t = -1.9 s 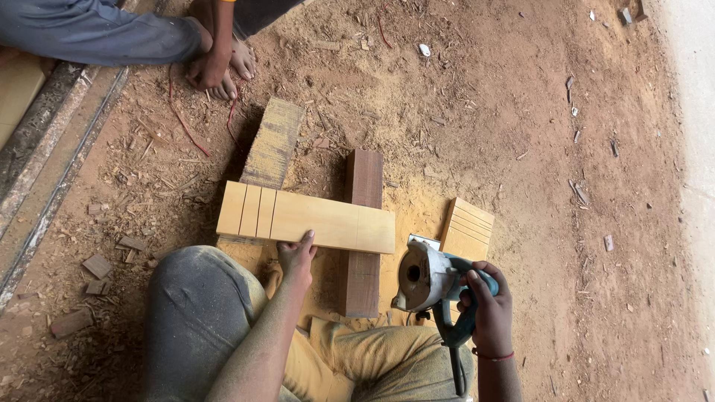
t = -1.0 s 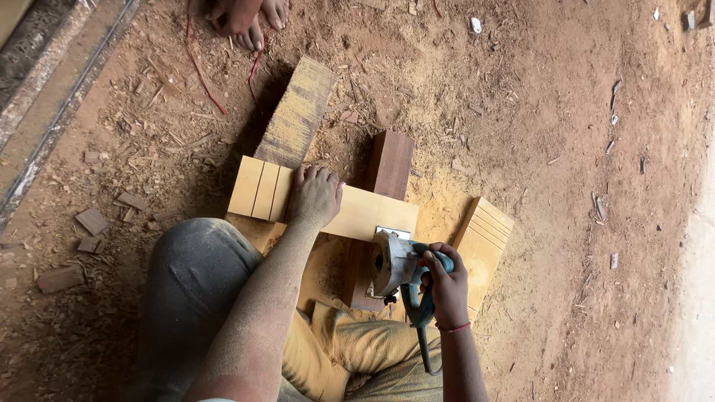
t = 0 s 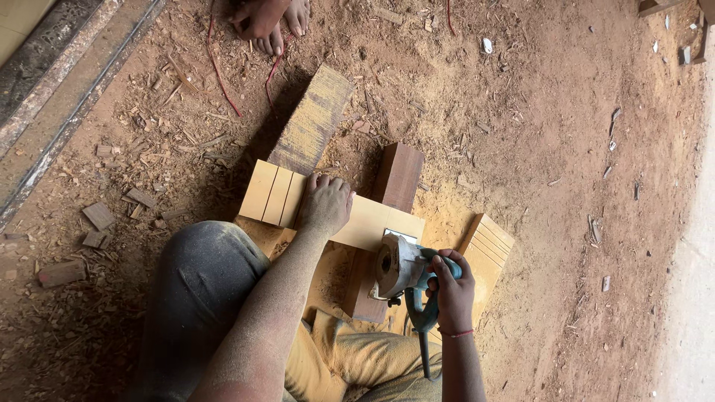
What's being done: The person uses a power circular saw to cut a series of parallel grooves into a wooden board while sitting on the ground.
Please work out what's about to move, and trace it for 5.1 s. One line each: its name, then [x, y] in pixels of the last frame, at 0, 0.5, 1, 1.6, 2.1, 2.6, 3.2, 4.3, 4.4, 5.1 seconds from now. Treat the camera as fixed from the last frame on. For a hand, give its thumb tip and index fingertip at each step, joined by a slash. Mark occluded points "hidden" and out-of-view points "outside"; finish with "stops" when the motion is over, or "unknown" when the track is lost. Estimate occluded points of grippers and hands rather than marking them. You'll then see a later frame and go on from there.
teal and silver circular saw: [409, 272] [413, 258] [416, 232] [429, 240] [425, 245] [435, 265] [450, 210] [474, 262] [482, 277] [446, 306]
left hand: [353, 193]/[340, 188] [353, 193]/[341, 190] [351, 192]/[341, 193] [351, 194]/[340, 191] [349, 196]/[339, 195] [350, 197]/[340, 195] [347, 199]/[338, 195] [356, 258]/[357, 200] [338, 253]/[366, 208] [354, 215]/[353, 205]
right hand: [437, 259]/[439, 254] [442, 244]/[444, 241] [447, 214]/[450, 210] [463, 228]/[467, 221] [452, 231]/[456, 225] [465, 255]/[469, 248] [477, 200]/[484, 192] [519, 259]/[523, 251] [530, 282]/[534, 272] [488, 309]/[490, 299]

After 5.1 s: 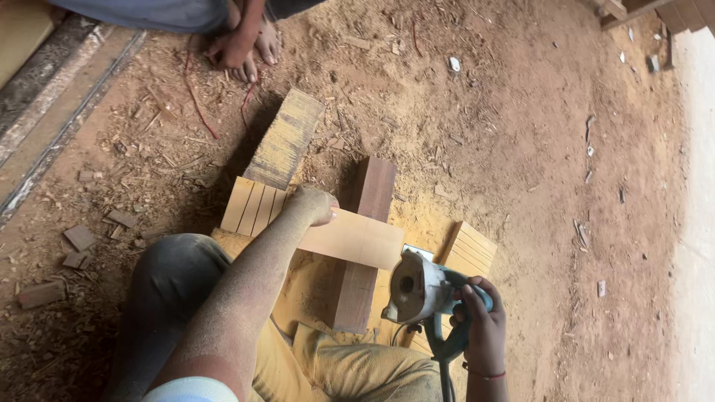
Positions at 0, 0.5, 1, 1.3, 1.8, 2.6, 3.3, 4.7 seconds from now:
teal and silver circular saw: [429, 293] [390, 281] [390, 273] [389, 270] [390, 261] [396, 226] [397, 275] [420, 208]
left hand: [337, 218]/[336, 209] [332, 205]/[319, 197] [333, 205]/[321, 197] [334, 205]/[320, 198] [332, 205]/[321, 198] [333, 203]/[321, 198] [330, 204]/[321, 196] [328, 207]/[318, 202]
right hand: [468, 290]/[470, 282] [414, 268]/[417, 261] [414, 260]/[417, 254] [414, 257]/[418, 252] [415, 246]/[419, 242] [422, 206]/[426, 202] [425, 260]/[428, 255] [447, 190]/[451, 185]

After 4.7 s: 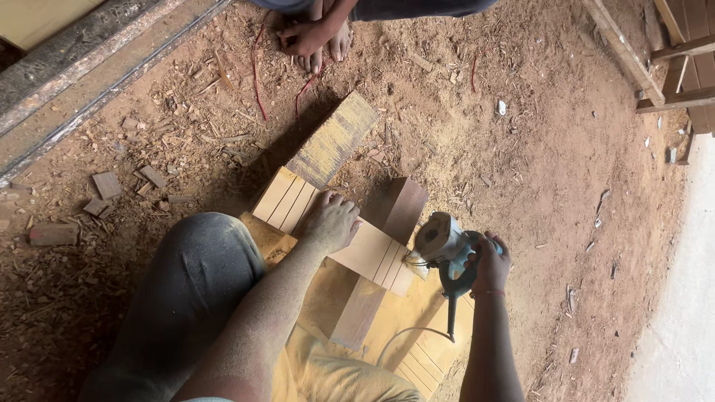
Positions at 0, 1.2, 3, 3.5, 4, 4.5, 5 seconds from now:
teal and silver circular saw: [449, 246] [445, 308] [414, 301] [424, 326] [428, 316] [429, 338] [429, 331]
light wooden board: [38, 16] [38, 16] [38, 16] [38, 16] [408, 179] [382, 213] [363, 244]
left hand: [360, 223]/[350, 214] [355, 256]/[356, 201] unknown
right hand: [483, 237]/[487, 232] [488, 306]/[492, 299] [434, 288]/[438, 281] [441, 303]/[444, 298] [436, 302]/[439, 298] [454, 328]/[455, 320] [456, 326]/[458, 319]

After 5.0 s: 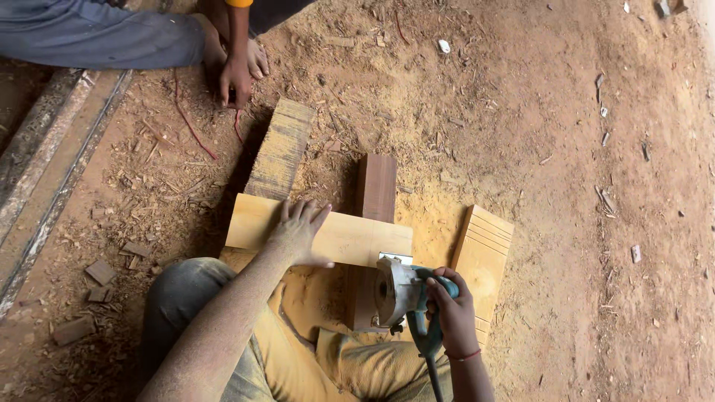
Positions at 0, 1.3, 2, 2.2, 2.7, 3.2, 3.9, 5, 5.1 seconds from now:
teal and silver circular saw: [407, 294] [396, 283] [395, 279] [395, 275] [397, 264] [400, 241] [406, 281] [416, 283] [418, 268]
left hand: [323, 263]/[325, 202] [339, 216]/[328, 213] [339, 217]/[329, 214] [339, 217]/[330, 214] [338, 219]/[329, 215] [339, 217]/[330, 215] [334, 219]/[327, 217] stops
right hand: [431, 279]/[434, 271] [420, 267]/[423, 262] [421, 263]/[423, 257] [421, 259]/[424, 254] [423, 246]/[426, 241] [425, 220]/[429, 215] [435, 262]/[438, 256] [443, 269]/[446, 263] [444, 253]/[448, 247]

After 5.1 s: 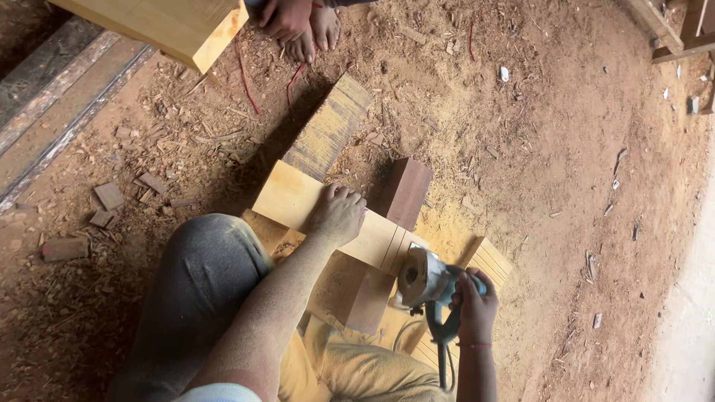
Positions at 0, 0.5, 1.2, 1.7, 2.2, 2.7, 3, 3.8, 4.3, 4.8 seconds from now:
teal and silver circular saw: [432, 283] [455, 253] [465, 233] [484, 321] [447, 321] [415, 298] [406, 297] [406, 288] [404, 285] [407, 274]
left hand: [366, 213]/[358, 207] [367, 212]/[356, 205] [368, 215]/[358, 201] [344, 240]/[362, 214] [372, 208]/[367, 198] [368, 210]/[357, 204] stops
right hand: [464, 276]/[467, 271] [488, 249]/[493, 242] [497, 227]/[502, 221] [529, 331]/[535, 320] [484, 328]/[487, 319] [444, 290]/[447, 283] [434, 290]/[438, 283] [436, 280]/[439, 274] [436, 278]/[438, 273] [439, 265]/[442, 261]

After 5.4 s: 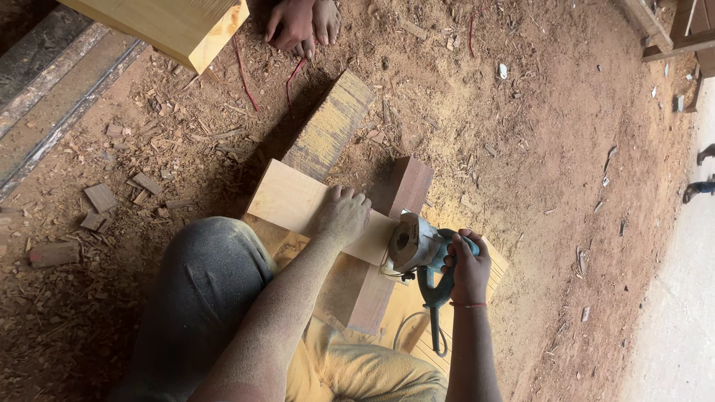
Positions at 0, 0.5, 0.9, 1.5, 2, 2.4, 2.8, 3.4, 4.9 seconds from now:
teal and silver circular saw: [422, 248] [437, 259] [423, 284] [441, 257] [440, 254] [446, 281] [440, 276] [478, 285] [408, 311]
left hand: [370, 211]/[362, 207] [369, 210]/[361, 208] [366, 213]/[358, 207] [367, 212]/[359, 207] [366, 215]/[358, 209] [366, 213]/[357, 209] [366, 212]/[357, 206] [373, 221]/[360, 205] [327, 202]/[319, 197]
right hand: [457, 237]/[460, 232] [472, 253]/[477, 247] [451, 280]/[455, 273] [475, 253]/[481, 246] [471, 245]/[475, 240] [479, 276]/[484, 270] [471, 263]/[474, 258] [526, 292]/[529, 285] [436, 308]/[440, 301]

